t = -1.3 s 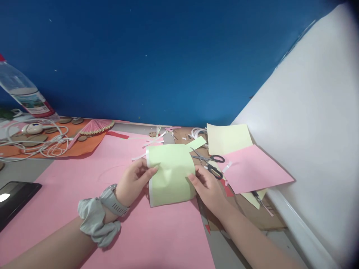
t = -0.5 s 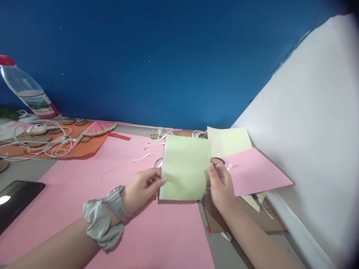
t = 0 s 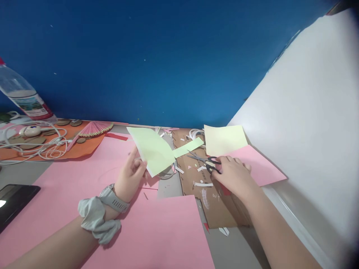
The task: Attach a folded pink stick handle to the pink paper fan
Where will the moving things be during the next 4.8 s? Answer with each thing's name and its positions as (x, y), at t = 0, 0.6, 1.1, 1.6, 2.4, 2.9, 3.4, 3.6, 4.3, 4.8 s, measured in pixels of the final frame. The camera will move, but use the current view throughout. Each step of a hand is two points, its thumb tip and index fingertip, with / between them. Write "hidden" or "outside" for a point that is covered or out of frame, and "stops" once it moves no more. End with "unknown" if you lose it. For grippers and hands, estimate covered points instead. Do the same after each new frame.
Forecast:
light green paper sheet with taped edge: (153, 149) (151, 150) (153, 148) (167, 152) (140, 128) (144, 153) (154, 159) (158, 161) stops
black-handled scissors: (208, 162) (205, 161) hidden hidden (183, 175) (165, 189) stops
left hand: (148, 160)/(140, 143) (145, 157)/(137, 141) (144, 157)/(135, 139) (153, 166)/(148, 145) (142, 156)/(142, 163) (148, 161)/(148, 169) unknown

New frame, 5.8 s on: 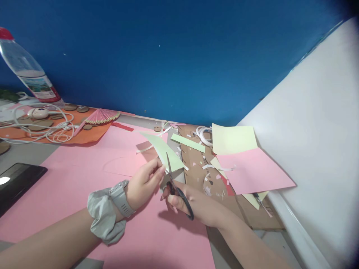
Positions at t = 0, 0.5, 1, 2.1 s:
light green paper sheet with taped edge: (164, 152) (133, 139) (152, 138) (170, 146)
black-handled scissors: (172, 185) (187, 176) (207, 156) (213, 157)
left hand: (165, 166)/(161, 177) (138, 146)/(140, 154) (157, 163)/(163, 167) (163, 159)/(160, 166)
right hand: (168, 200)/(169, 200) (180, 180)/(181, 177) (209, 158)/(210, 157) (182, 169)/(181, 164)

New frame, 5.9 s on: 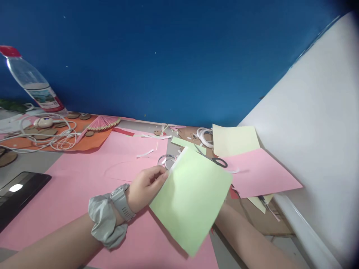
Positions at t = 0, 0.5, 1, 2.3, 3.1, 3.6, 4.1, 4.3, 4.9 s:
light green paper sheet with taped edge: (191, 198) (200, 213) (199, 222) (160, 259) (159, 260) (159, 258) (156, 254) (156, 255) (165, 254)
left hand: (168, 173)/(168, 182) (175, 180)/(172, 189) (179, 190)/(174, 198) (157, 208)/(160, 213) (139, 220)/(150, 215) (152, 256)/(157, 216) (154, 258)/(161, 212) stops

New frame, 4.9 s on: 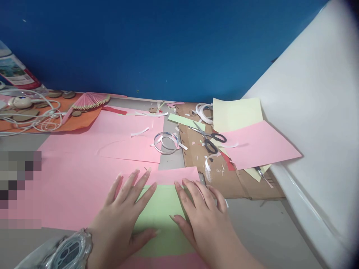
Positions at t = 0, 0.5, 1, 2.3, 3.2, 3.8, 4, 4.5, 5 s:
light green paper sheet with taped edge: (163, 220) (167, 221) (159, 219) (156, 220) (157, 221) (156, 196) (160, 190) (156, 198) (161, 213)
left hand: (154, 222)/(157, 186) (155, 222)/(156, 186) (157, 227)/(157, 186) (126, 225)/(122, 182) (155, 187)/(157, 190) (141, 165)/(134, 173) (135, 158)/(130, 166) (140, 165)/(140, 165) (143, 167)/(135, 182)
right hand: (176, 212)/(177, 185) (187, 209)/(187, 183) (170, 214)/(169, 185) (186, 212)/(189, 181) (164, 188)/(165, 194) (182, 164)/(191, 175) (188, 159)/(192, 170) (174, 176)/(170, 175) (179, 173)/(186, 186)

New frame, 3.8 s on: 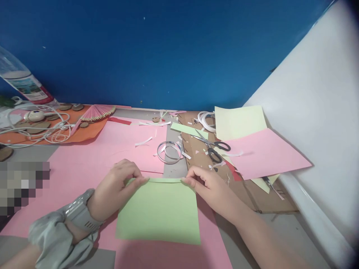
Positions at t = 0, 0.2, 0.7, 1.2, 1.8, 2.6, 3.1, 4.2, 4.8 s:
light green paper sheet with taped edge: (161, 209) (164, 203) (161, 211) (166, 228) (167, 209) (158, 205) (165, 195) (162, 168) (163, 174)
left hand: (145, 176)/(138, 184) (139, 169)/(134, 177) (144, 177)/(144, 176) (147, 179)/(140, 194) (143, 174)/(143, 184) (134, 164)/(127, 180) (138, 177)/(148, 173) (150, 187)/(149, 191) (155, 193)/(152, 198)
right hand: (186, 175)/(196, 187) (192, 170)/(197, 181) (179, 188)/(174, 187) (183, 186)/(192, 199) (186, 177)/(195, 190) (187, 174)/(187, 185) (195, 177)/(182, 175) (178, 188)/(177, 191) (176, 191)/(177, 198)

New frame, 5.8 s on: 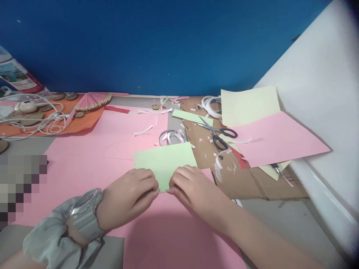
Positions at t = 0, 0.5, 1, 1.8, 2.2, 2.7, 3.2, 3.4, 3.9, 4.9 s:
left hand: (156, 189)/(154, 197) (153, 188)/(146, 199) (156, 188)/(144, 188) (154, 188)/(149, 187) (153, 189)/(150, 186) (152, 188)/(150, 185) (151, 197)/(150, 188) (152, 200)/(150, 188) (152, 198)/(153, 186) (152, 196)/(158, 193)
right hand: (172, 188)/(177, 194) (171, 185)/(180, 189) (172, 185)/(181, 191) (168, 192)/(166, 197) (163, 191)/(168, 195) (165, 188)/(169, 193) (164, 187)/(169, 192) (164, 187)/(172, 190) (169, 185)/(177, 189) (180, 183)/(182, 190)

